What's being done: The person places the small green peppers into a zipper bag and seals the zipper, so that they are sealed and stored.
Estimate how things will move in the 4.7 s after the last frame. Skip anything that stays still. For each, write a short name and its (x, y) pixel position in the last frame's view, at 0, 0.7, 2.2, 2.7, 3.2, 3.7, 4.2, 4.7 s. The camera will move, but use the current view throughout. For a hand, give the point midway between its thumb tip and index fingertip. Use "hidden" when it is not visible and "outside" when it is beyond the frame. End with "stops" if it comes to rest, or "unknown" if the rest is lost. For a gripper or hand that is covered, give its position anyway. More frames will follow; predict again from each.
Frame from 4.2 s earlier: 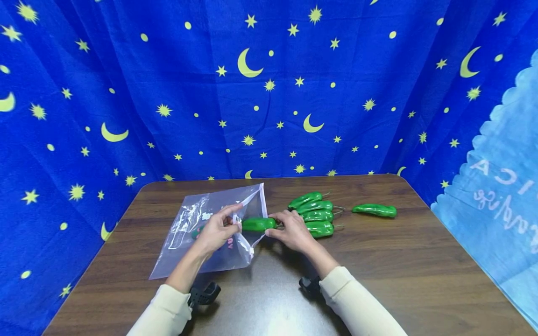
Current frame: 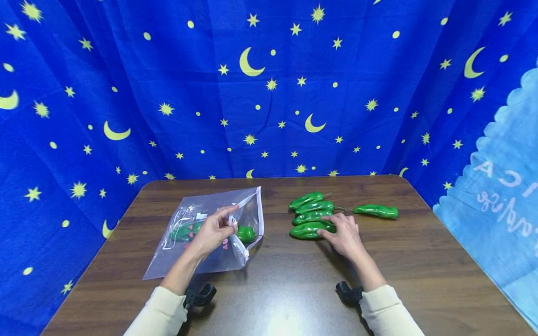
green pepper: (312, 230) (311, 230) (302, 232) (293, 236) (287, 234) (282, 234) (278, 234) (273, 232)
right hand: (318, 226) (321, 229) (311, 234) (302, 237) (295, 235) (291, 235) (287, 236) (281, 234)

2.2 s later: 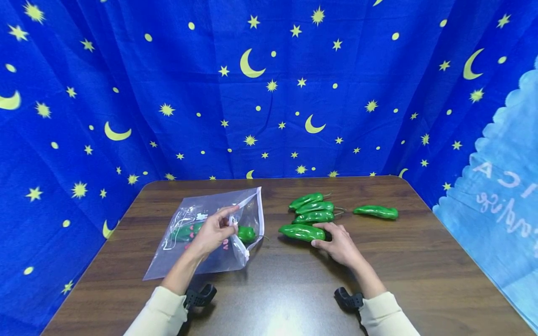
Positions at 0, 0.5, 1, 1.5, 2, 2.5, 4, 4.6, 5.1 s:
green pepper: (303, 232) (293, 236) (287, 234) (283, 234) (278, 234) (273, 232) (257, 228) (251, 228) (247, 230)
right hand: (311, 234) (302, 237) (296, 235) (291, 236) (287, 236) (281, 234) (263, 227) (255, 228) (251, 228)

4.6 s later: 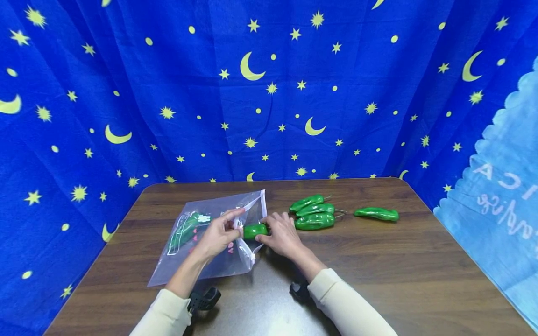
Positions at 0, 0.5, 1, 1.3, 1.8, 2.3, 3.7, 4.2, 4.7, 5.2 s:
right hand: (256, 230) (251, 230) (254, 227) (262, 226) (281, 222) (300, 217) (320, 219) (324, 225) (326, 228) (323, 230)

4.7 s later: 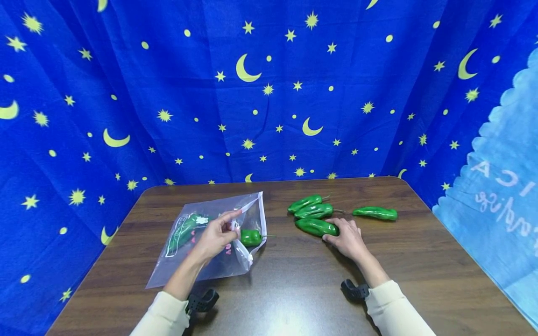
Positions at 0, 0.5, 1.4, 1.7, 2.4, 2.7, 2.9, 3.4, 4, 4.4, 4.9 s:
green pepper: (317, 227) (315, 229) (301, 234) (296, 238) (286, 236) (281, 234) (278, 233) (269, 230) (260, 228) (257, 227) (253, 227)
right hand: (324, 228) (321, 231) (308, 236) (304, 239) (293, 237) (289, 235) (285, 234) (277, 231) (267, 230) (263, 229) (256, 229)

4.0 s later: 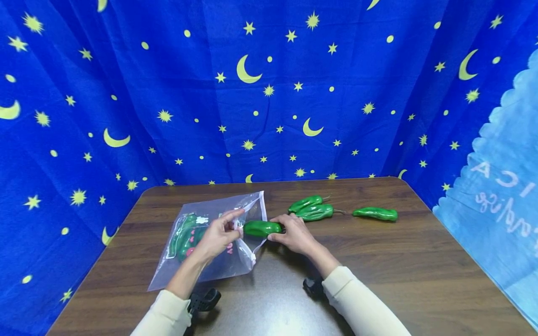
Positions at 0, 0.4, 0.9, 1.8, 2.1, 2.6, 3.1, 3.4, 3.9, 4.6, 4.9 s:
green pepper: (261, 229) (258, 227) (254, 228) (252, 230) (252, 231) (251, 234) stops
right hand: (268, 230) (263, 229) (257, 229) (254, 233) (252, 233) (252, 232) (261, 228) (271, 226) (286, 218) (313, 207) (318, 206)

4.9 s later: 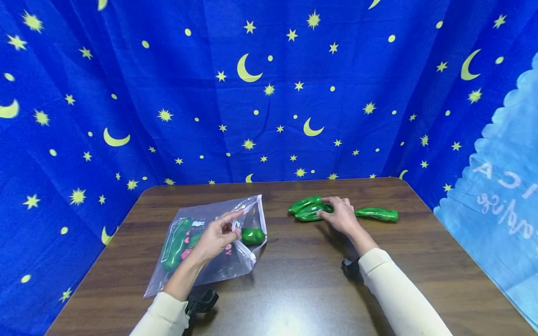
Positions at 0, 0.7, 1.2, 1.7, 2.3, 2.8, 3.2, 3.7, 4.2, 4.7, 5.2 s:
green pepper: (313, 213) (314, 215) (314, 217) (315, 219) (310, 225) (301, 232) (296, 234) (291, 235) (286, 235) (277, 235) (269, 235)
right hand: (318, 206) (321, 211) (321, 215) (321, 218) (315, 225) (306, 231) (301, 233) (296, 234) (291, 233) (284, 234) (275, 234)

